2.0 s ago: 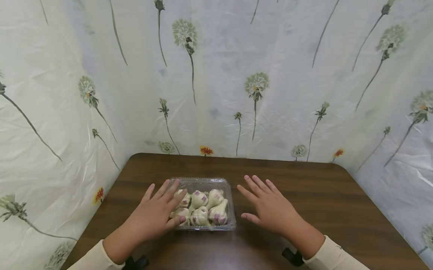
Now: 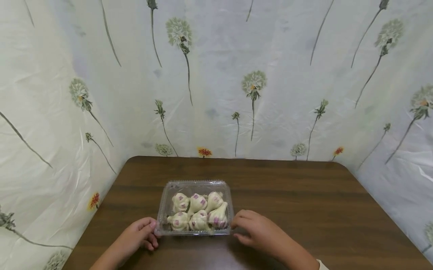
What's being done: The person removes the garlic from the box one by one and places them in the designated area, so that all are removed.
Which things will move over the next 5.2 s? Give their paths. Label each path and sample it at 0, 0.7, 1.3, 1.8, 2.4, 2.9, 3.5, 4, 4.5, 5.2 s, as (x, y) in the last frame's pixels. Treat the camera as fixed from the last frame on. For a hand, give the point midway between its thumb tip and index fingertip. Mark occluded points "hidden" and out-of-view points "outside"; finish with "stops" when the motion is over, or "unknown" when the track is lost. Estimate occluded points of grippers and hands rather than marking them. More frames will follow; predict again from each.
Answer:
left hand: (170, 222) (170, 232) (170, 232) (169, 233) (171, 230) (171, 235) (168, 234) (171, 236) (169, 232) (171, 221)
right hand: (240, 229) (240, 228) (239, 227) (241, 225) (240, 225) (243, 223) (243, 224) (242, 225) (240, 221) (240, 195)

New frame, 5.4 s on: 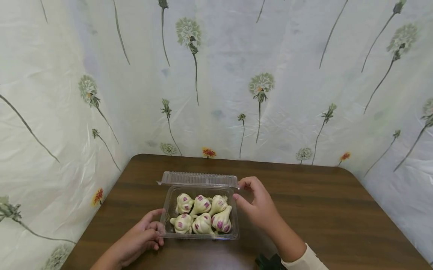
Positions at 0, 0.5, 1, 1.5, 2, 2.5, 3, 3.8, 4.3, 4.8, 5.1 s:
right hand: (245, 189) (246, 182) (245, 171) (244, 170) (243, 173) (242, 176) (242, 179) (245, 181) (245, 186) (233, 203) (228, 212)

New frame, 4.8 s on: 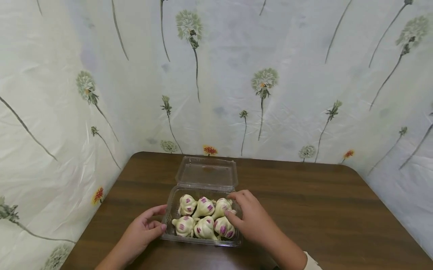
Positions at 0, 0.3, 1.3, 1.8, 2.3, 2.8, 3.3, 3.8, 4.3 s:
white garlic bulb with purple marks: (225, 227) (225, 227) (224, 228) (223, 227) (224, 222) (228, 214) (236, 206) (248, 198) (263, 202)
right hand: (234, 202) (229, 212) (227, 225) (229, 224) (231, 221) (233, 209) (240, 200) (255, 190) (270, 194)

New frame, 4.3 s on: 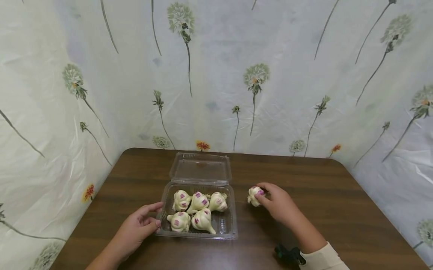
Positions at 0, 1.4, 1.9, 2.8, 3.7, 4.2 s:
white garlic bulb with purple marks: (256, 196) (266, 197) stops
right hand: (262, 188) (273, 186) (272, 185) (257, 189) (229, 209) (219, 214)

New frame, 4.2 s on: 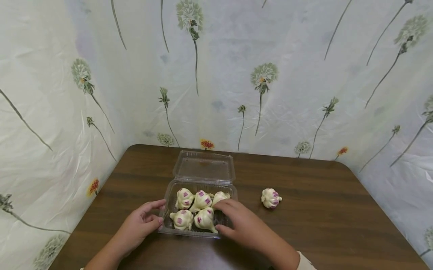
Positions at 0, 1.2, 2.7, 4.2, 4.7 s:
white garlic bulb with purple marks: (204, 219) (203, 219) (205, 217) (219, 204) (226, 201)
right hand: (222, 213) (213, 213) (215, 212) (228, 200) (236, 198)

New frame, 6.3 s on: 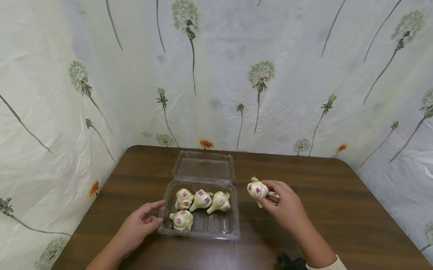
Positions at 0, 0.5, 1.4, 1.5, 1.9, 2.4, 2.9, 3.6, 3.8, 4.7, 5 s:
white garlic bulb with purple marks: (257, 190) (267, 188) (287, 189) (288, 190) (289, 192) stops
right hand: (266, 189) (275, 187) (294, 186) (296, 187) (297, 189) (297, 190) (298, 191) (299, 191) (301, 188) (283, 187) (271, 190)

